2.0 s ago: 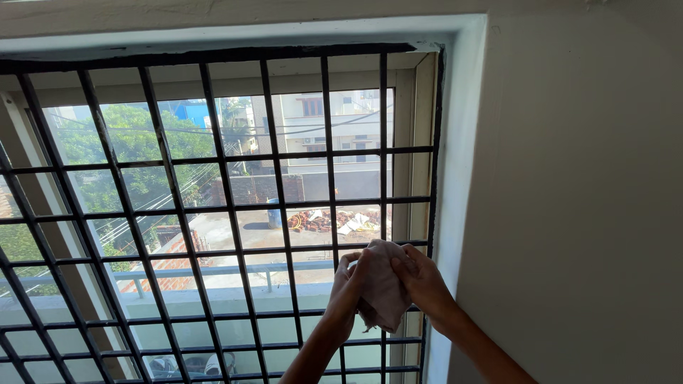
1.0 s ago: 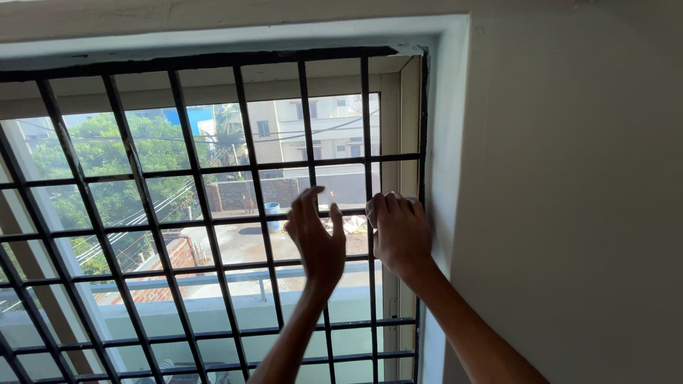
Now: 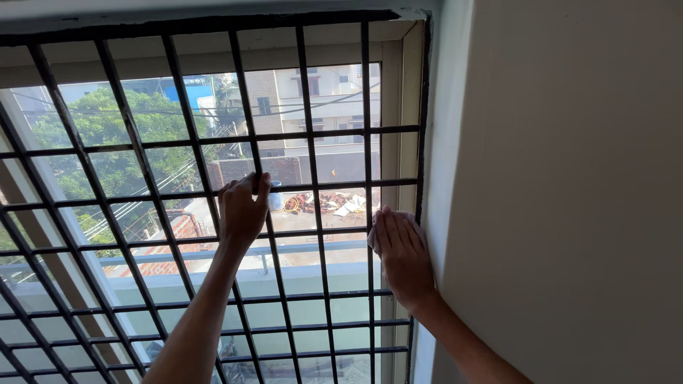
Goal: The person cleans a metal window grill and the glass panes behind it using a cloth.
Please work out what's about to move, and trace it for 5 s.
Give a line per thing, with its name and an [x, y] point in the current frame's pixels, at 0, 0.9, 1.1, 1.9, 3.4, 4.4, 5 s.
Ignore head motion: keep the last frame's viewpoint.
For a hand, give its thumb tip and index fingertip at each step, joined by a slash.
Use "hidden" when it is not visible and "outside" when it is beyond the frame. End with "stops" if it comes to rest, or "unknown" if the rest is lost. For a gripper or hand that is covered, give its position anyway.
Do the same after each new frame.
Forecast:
grey cleaning cloth: [393, 228] [392, 229] [392, 228] [391, 231] [301, 199] [295, 191] [296, 188]
left hand: [267, 173]/[260, 178] [269, 184]/[264, 200] [269, 184]/[264, 197] [257, 185]/[271, 186] [205, 201]/[194, 209] [217, 204]/[198, 193] [208, 202]/[195, 185]
right hand: [389, 243]/[377, 212] [380, 239]/[385, 240] [383, 243]/[385, 241] [399, 249]/[389, 220] [274, 203]/[280, 197] [261, 190]/[285, 197] [267, 186]/[287, 190]

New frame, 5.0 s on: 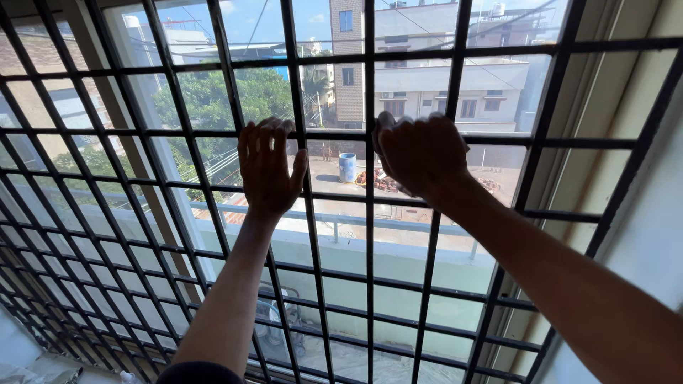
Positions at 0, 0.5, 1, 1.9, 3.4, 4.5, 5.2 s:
grey cleaning cloth: [416, 139] [425, 130] [445, 106] [351, 110] [182, 51] [140, 88] [158, 159]
left hand: [302, 146]/[289, 123] [306, 137]/[288, 114] [314, 103]/[291, 80] [287, 120]/[261, 79] [245, 167]/[236, 195] [154, 160]/[162, 152] [157, 165]/[169, 168]
right hand: [377, 132]/[403, 141] [387, 127]/[414, 121] [409, 101]/[424, 82] [338, 109]/[321, 79] [153, 62]/[135, 29] [122, 111]/[87, 73] [175, 160]/[152, 137]

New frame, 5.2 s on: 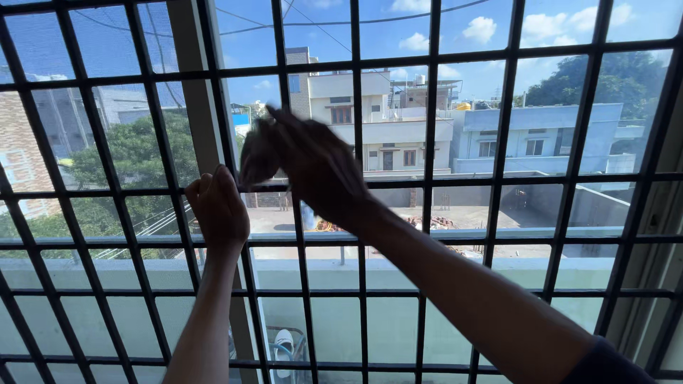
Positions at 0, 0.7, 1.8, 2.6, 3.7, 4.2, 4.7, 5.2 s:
grey cleaning cloth: [265, 156] [274, 155] [366, 154] [366, 156] [440, 59] [433, 101] [431, 157] [397, 134]
left hand: [232, 174]/[236, 182] [223, 174]/[239, 186] [228, 176]/[240, 188] [222, 174]/[227, 178] [271, 127]/[276, 131] [270, 129]/[275, 136] [268, 127]/[274, 131] [263, 125]/[269, 130]
right hand: [280, 159]/[268, 123] [291, 160]/[279, 133] [337, 193]/[335, 191] [337, 193]/[327, 187] [398, 94]/[386, 85] [394, 137]/[386, 135] [379, 178]/[378, 182] [411, 77]/[394, 92]

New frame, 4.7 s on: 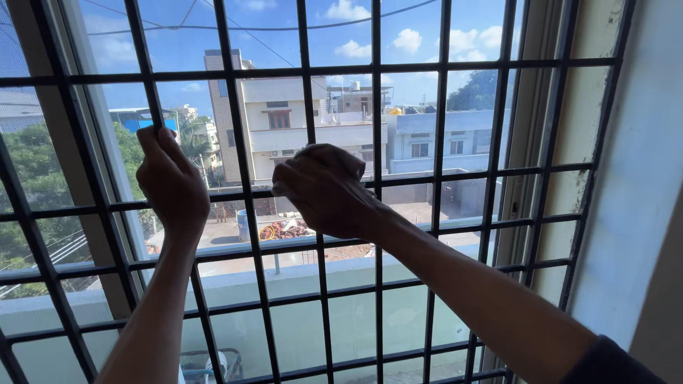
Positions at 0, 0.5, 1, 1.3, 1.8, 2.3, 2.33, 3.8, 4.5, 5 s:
grey cleaning cloth: [329, 163] [301, 141] [401, 108] [374, 132] [374, 144] [384, 159] [396, 145] [471, 112] [488, 122] [430, 159]
left hand: [164, 136]/[173, 140] [157, 134]/[166, 139] [160, 140]/[170, 146] [159, 137]/[168, 142] [160, 139]/[169, 142] [213, 149]/[174, 128] [228, 145]/[188, 122] [244, 141]/[240, 130] [238, 135]/[235, 125] [239, 136]/[238, 128]
right hand: [280, 185]/[281, 189] [307, 88]/[295, 101] [425, 68]/[415, 63] [388, 72]/[367, 103] [386, 95]/[368, 119] [390, 130]/[384, 134] [392, 122]/[388, 125] [415, 160]/[432, 154] [451, 113]/[451, 115] [446, 101]/[434, 114]

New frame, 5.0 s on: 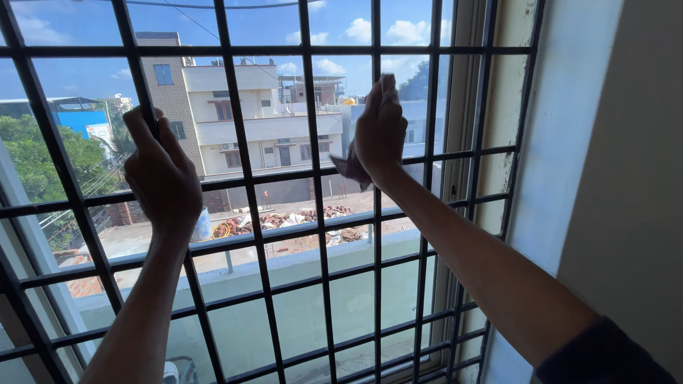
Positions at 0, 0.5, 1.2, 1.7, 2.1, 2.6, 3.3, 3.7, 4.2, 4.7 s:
grey cleaning cloth: [365, 144] [371, 157] [457, 120] [459, 130] [420, 103] [416, 129] [507, 107] [507, 119] [478, 112] [480, 126]
left hand: [158, 122]/[156, 114] [149, 123]/[145, 113] [268, 127]/[267, 91] [289, 133]/[276, 115] [306, 106]/[294, 87] [303, 103]/[296, 95] [314, 102]/[308, 95] [313, 99]/[307, 91] [311, 100]/[307, 92] [308, 94]/[304, 89]
right hand: [376, 86]/[367, 99] [374, 101]/[364, 118] [411, 153]/[421, 147] [419, 154]/[423, 148] [443, 59]/[417, 91] [435, 87]/[417, 99] [471, 150]/[475, 143] [473, 154]/[472, 148] [500, 75]/[492, 70] [490, 103]/[484, 100]

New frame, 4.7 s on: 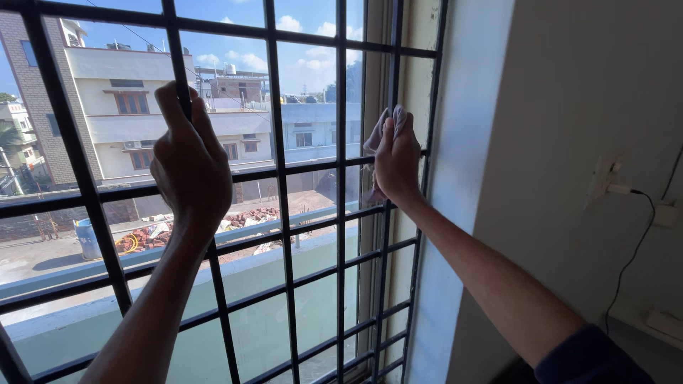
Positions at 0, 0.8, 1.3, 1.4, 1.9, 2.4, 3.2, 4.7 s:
grey cleaning cloth: [384, 141] [404, 151] [404, 166] [407, 174] [399, 148] [379, 158] [405, 148] [398, 177]
right hand: [391, 120]/[386, 116] [406, 138]/[401, 150] [404, 176]/[396, 166] [416, 164]/[404, 153] [354, 148]/[356, 151] [363, 170]/[352, 151] [410, 121]/[404, 143] [418, 165]/[400, 177]

